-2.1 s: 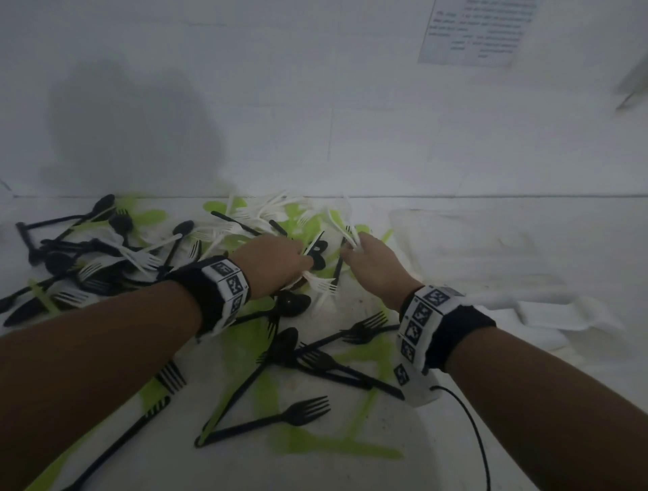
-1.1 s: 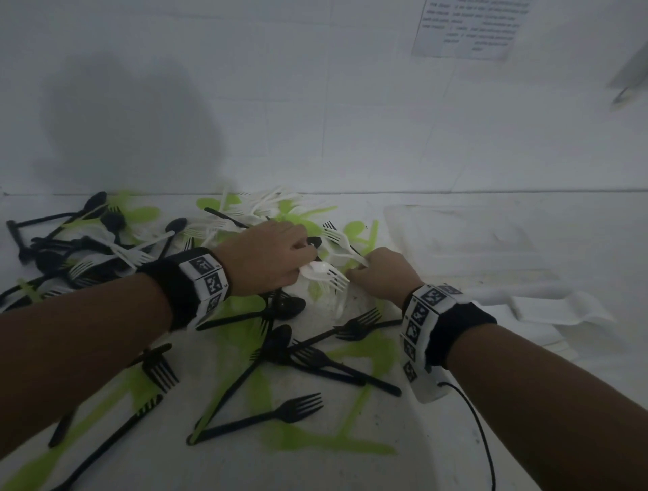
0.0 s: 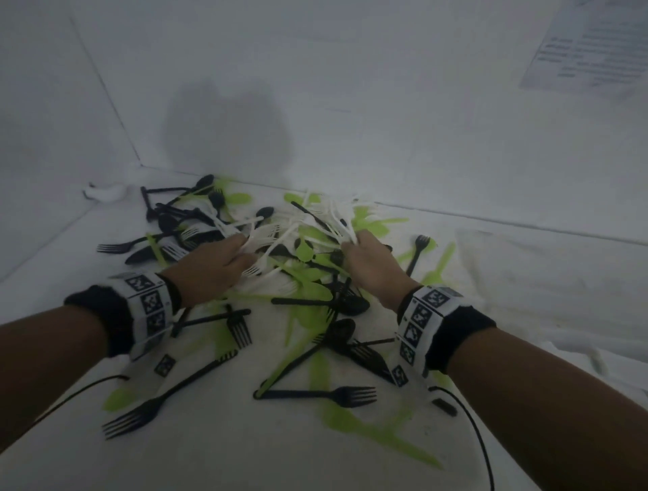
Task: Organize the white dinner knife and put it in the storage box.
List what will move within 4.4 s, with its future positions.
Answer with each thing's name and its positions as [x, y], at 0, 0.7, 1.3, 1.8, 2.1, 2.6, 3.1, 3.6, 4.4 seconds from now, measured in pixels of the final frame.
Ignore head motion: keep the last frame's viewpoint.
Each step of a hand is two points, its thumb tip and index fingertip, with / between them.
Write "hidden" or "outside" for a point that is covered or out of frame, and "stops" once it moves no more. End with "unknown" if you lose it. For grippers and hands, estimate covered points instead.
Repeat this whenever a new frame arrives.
bunch of white plastic forks: [259, 248] [185, 279] [208, 262] [272, 274] [279, 257] [211, 251] [173, 246] [211, 233] [229, 231]
bunch of white plastic forks: [342, 227] [251, 272] [268, 246] [319, 237] [326, 231] [291, 220] [241, 251] [280, 217] [293, 231]
left hand: [257, 253]/[244, 262] [174, 292]/[152, 305] [202, 276]/[178, 284] [269, 281]/[256, 275] [266, 273]/[259, 269] [209, 268]/[185, 268] [161, 265]/[165, 263] [210, 249]/[198, 254] [246, 241]/[238, 265]
right hand: [346, 240]/[346, 251] [257, 288]/[276, 291] [290, 251]/[290, 245] [325, 254]/[332, 234] [324, 245]/[338, 230] [297, 240]/[309, 249] [257, 269]/[268, 268] [280, 239]/[281, 238] [279, 252]/[265, 259]

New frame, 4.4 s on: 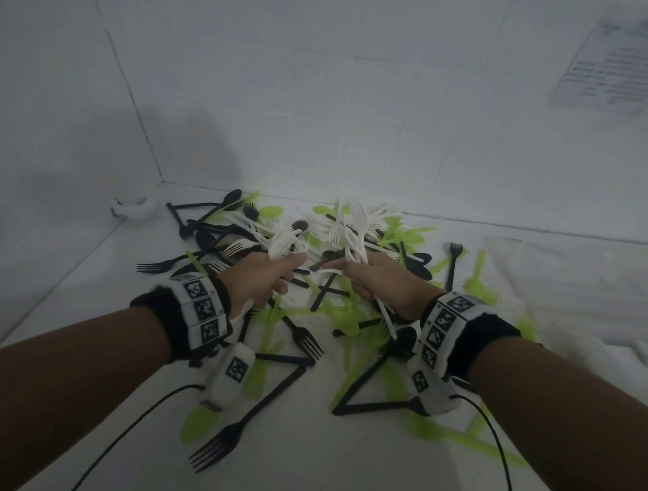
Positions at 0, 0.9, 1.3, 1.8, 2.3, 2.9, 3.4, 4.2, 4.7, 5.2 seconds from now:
bunch of white plastic forks: [283, 245] [290, 257] [296, 243] [276, 159] [385, 305] [437, 267] [493, 289] [468, 259] [457, 257] [472, 262]
bunch of white plastic forks: [354, 243] [364, 238] [385, 232] [382, 224] [439, 231] [533, 281] [533, 289] [530, 290] [528, 279] [503, 261]
left hand: [304, 254]/[292, 279] [279, 259]/[282, 262] [293, 248]/[284, 244] [299, 168]/[300, 181] [374, 315]/[379, 326] [454, 279]/[455, 280] [519, 301]/[516, 289] [481, 270]/[476, 284] [469, 267]/[466, 287] [475, 269]/[470, 286]
right hand: [342, 264]/[325, 271] [352, 247]/[347, 270] [373, 238]/[373, 257] [364, 226]/[364, 238] [404, 237]/[399, 250] [511, 279]/[510, 283] [525, 278]/[517, 284] [519, 268]/[494, 274] [527, 257]/[510, 267] [483, 260]/[465, 271]

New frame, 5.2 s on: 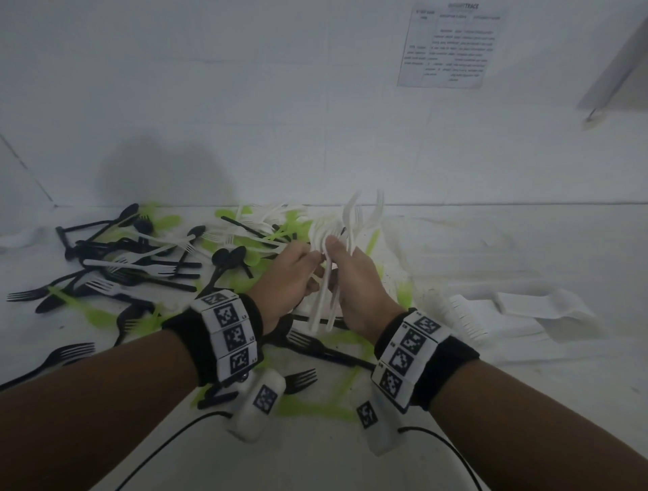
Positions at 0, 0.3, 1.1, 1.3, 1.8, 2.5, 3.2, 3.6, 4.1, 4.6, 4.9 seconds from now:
bunch of white plastic forks: [317, 243] [328, 262] [325, 265] [327, 267] [310, 267] [283, 268] [293, 272] [283, 253] [278, 276] [290, 268] [290, 268]
bunch of white plastic forks: [346, 238] [354, 228] [376, 232] [362, 230] [335, 235] [314, 226] [323, 236] [306, 244] [323, 235] hidden hidden
left hand: [320, 249]/[319, 266] [328, 251]/[332, 274] [337, 273]/[336, 275] [343, 281]/[341, 278] [321, 271]/[329, 279] [293, 257]/[306, 261] [298, 262]/[312, 261] [297, 262]/[311, 259] [275, 259]/[288, 263] [290, 256]/[305, 256] [293, 251]/[306, 255]
right hand: [328, 239]/[315, 252] [328, 236]/[315, 244] [354, 225]/[364, 237] [341, 236]/[342, 246] [317, 242]/[310, 251] [306, 243]/[296, 250] [314, 251]/[309, 253] [305, 260]/[301, 274] [321, 249]/[312, 248] [296, 241]/[281, 258] [291, 240]/[275, 244]

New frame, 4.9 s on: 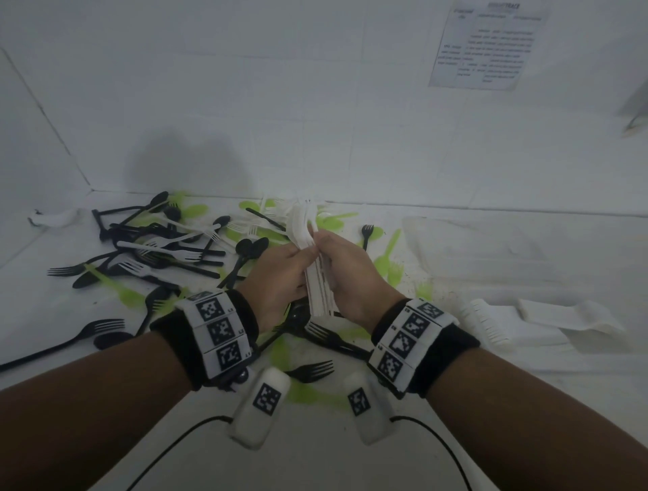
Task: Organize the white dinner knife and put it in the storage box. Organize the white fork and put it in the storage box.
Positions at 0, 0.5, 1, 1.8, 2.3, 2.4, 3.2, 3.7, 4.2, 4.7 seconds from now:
bunch of white plastic forks: [314, 260] [297, 266] [292, 263] [275, 262] [286, 278] [300, 267] [575, 310] [599, 331] [596, 320] [597, 315]
left hand: [318, 243]/[331, 248] [299, 253]/[310, 256] [297, 252]/[305, 253] [281, 237]/[300, 251] [290, 296]/[288, 286] [293, 273]/[293, 257] [561, 314]/[554, 301] [581, 335]/[568, 322] [579, 337]/[565, 326] [599, 329]/[567, 324]
right hand: [316, 232]/[300, 236] [334, 252]/[320, 236] [306, 253]/[284, 243] [283, 261]/[258, 253] [303, 277]/[292, 264] [316, 271]/[314, 258] [610, 321]/[591, 302] [621, 340]/[624, 327] [645, 331]/[644, 333] [602, 315]/[613, 315]

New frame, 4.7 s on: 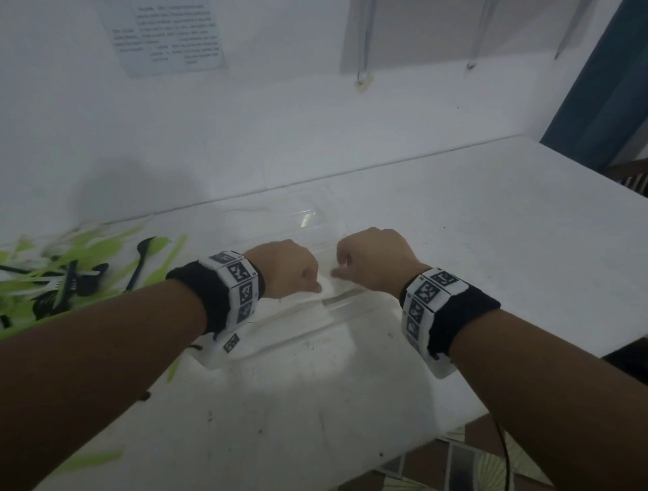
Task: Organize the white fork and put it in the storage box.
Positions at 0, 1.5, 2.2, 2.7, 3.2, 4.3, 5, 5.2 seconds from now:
left hand: [322, 285]/[304, 288] outside outside outside outside outside outside outside
right hand: [330, 270]/[345, 265] outside outside outside outside outside outside outside

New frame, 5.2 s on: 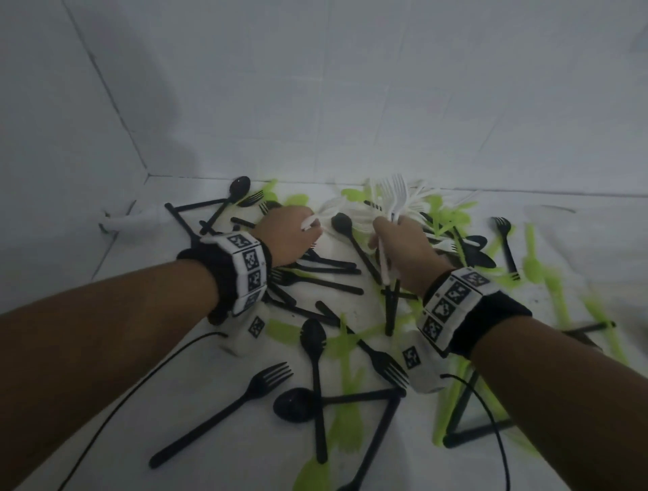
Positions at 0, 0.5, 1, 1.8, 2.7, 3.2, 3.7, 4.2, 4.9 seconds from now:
bunch of white plastic forks: [319, 215] [352, 237] [349, 248] [261, 200] [224, 208] [255, 202] [316, 206] [363, 218] [402, 208]
bunch of white plastic forks: [389, 211] [406, 210] [396, 204] [339, 199] [309, 132] [332, 184] [398, 197] [399, 201] [489, 225]
left hand: [320, 224]/[307, 238] [349, 242]/[335, 239] [343, 253]/[335, 250] [266, 215]/[266, 231] [207, 224]/[205, 230] [241, 219]/[234, 217] [327, 214]/[310, 226] [357, 228]/[344, 243] [409, 221]/[397, 232]
right hand: [376, 226]/[372, 236] [393, 230]/[394, 234] [384, 225]/[383, 229] [340, 215]/[354, 218] [311, 145]/[322, 163] [317, 206]/[336, 203] [406, 220]/[412, 219] [407, 218]/[416, 220] [463, 238]/[467, 249]

